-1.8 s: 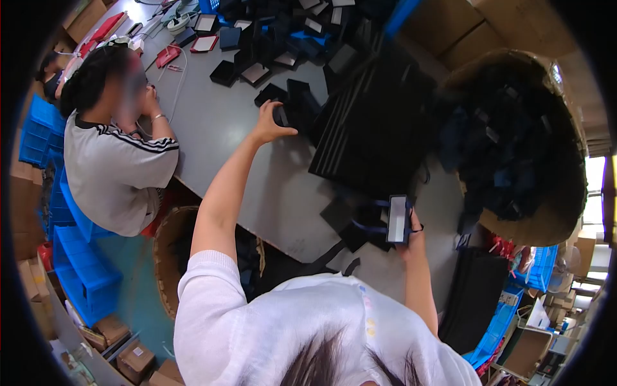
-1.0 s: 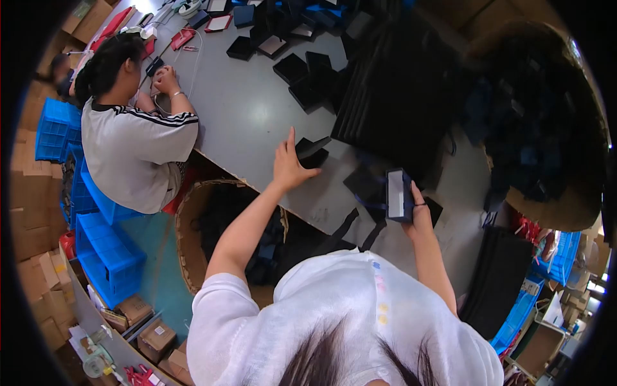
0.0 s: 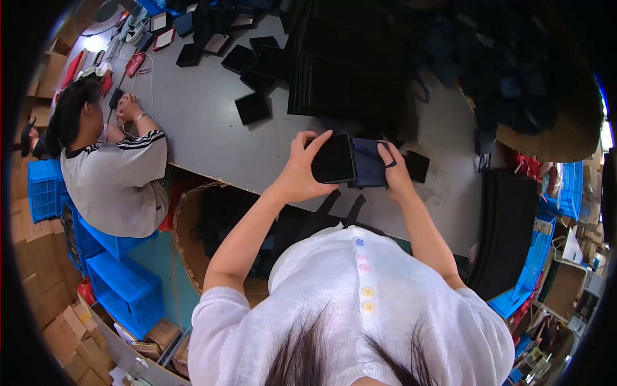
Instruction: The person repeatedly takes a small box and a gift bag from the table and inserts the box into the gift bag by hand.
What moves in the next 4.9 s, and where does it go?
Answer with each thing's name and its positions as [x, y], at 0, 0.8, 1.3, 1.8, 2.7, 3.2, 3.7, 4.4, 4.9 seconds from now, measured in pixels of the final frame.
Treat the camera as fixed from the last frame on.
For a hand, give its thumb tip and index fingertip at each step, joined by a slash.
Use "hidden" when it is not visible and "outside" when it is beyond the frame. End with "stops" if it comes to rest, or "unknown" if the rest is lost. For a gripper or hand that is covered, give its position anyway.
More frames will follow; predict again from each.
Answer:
navy gift bag: hidden hidden [438, 93] [419, 189] [377, 163] [380, 152] [399, 153] [394, 156] [400, 165]
small black box: hidden hidden hidden hidden hidden hidden [275, 59] [277, 145] [287, 144]
left hand: [334, 185]/[333, 133] [254, 208]/[245, 186] [330, 181]/[327, 146] [415, 201]/[414, 144] [375, 192]/[378, 140] [377, 183]/[370, 118] [281, 76]/[268, 41] [286, 161]/[265, 129] [298, 161]/[274, 124]
right hand: [382, 145]/[377, 143] [428, 94]/[434, 87] [452, 82]/[447, 83] [424, 154]/[425, 152] [394, 146]/[393, 137] [390, 131]/[381, 128] [407, 123]/[395, 122] [417, 133]/[409, 133] [421, 147]/[414, 147]

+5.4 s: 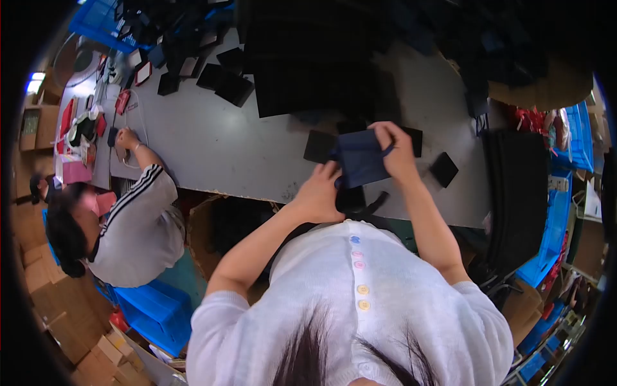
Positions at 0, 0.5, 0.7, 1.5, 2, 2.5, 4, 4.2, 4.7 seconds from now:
navy gift bag: [362, 157] [384, 174] [383, 194] hidden hidden hidden hidden hidden hidden
small black box: [349, 198] [356, 184] [353, 206] hidden hidden hidden hidden hidden hidden
small black foam square: [443, 169] [443, 169] [443, 169] [394, 189] [381, 256] [439, 248] hidden hidden hidden
navy gift bag: [477, 103] [477, 103] [477, 103] [477, 103] [477, 103] [477, 103] [454, 104] [416, 105] [416, 105]
left hand: [340, 213]/[347, 166] [355, 208]/[354, 157] [368, 207]/[348, 167] [327, 270]/[308, 247] [384, 274]/[377, 251] [444, 253]/[450, 243] [285, 138]/[281, 129] [305, 65]/[302, 70] [328, 53]/[322, 56]
right hand: [382, 126]/[375, 128] [395, 146]/[389, 149] [387, 169]/[382, 171] [385, 197]/[393, 176] [378, 257]/[370, 250] [477, 232]/[478, 215] [454, 88]/[474, 86] [434, 10]/[439, 11] [387, 16]/[392, 11]

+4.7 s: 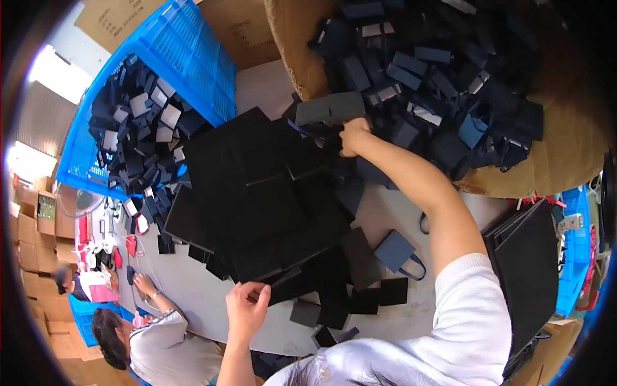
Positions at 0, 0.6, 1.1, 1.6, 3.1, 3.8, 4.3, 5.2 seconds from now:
dark foam sheet: [330, 109] [201, 230] stops
navy gift bag: hidden hidden hidden [261, 329] [274, 336] [278, 348] [258, 364] hidden
small black box: hidden hidden hidden hidden [226, 321] [215, 372] hidden hidden
left hand: [270, 288]/[267, 289] [286, 328]/[282, 319] [308, 353]/[309, 344] [281, 357]/[256, 311] [239, 323]/[209, 311] [227, 380]/[195, 360] [254, 373]/[233, 345] [262, 364]/[258, 347]
right hand: [343, 154]/[349, 138] [427, 219]/[414, 203] [429, 274]/[440, 248] [282, 339]/[286, 321] [273, 324]/[274, 319] [276, 335]/[275, 331] [265, 348]/[275, 339] [387, 282]/[410, 252]

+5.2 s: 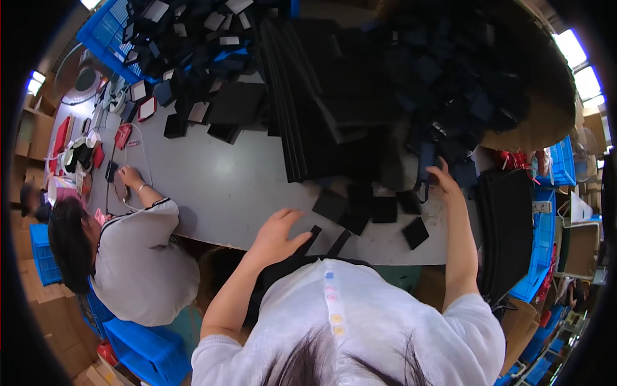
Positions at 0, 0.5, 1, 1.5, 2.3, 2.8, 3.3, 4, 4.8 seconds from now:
navy gift bag: [428, 162] [335, 184] [298, 195] [337, 185] [352, 197] [333, 213] hidden hidden hidden
small black box: [225, 131] [225, 131] [225, 131] [229, 151] [259, 202] [302, 224] hidden hidden hidden
navy gift bag: hidden hidden hidden hidden hidden hidden hidden [360, 195] [315, 172]
left hand: [310, 235]/[307, 212] [346, 216]/[297, 164] [306, 223]/[260, 169] [236, 177]/[234, 157] [271, 216]/[242, 193] [300, 243]/[308, 197] [237, 275]/[231, 252] [368, 230]/[349, 176] [285, 190]/[266, 149]
right hand: [426, 167]/[436, 156] [360, 202]/[340, 183] [314, 156]/[309, 154] [347, 159]/[333, 164] [364, 176]/[358, 175] [337, 192]/[336, 191] [387, 194]/[389, 181] [369, 227]/[378, 176] [321, 143]/[308, 148]

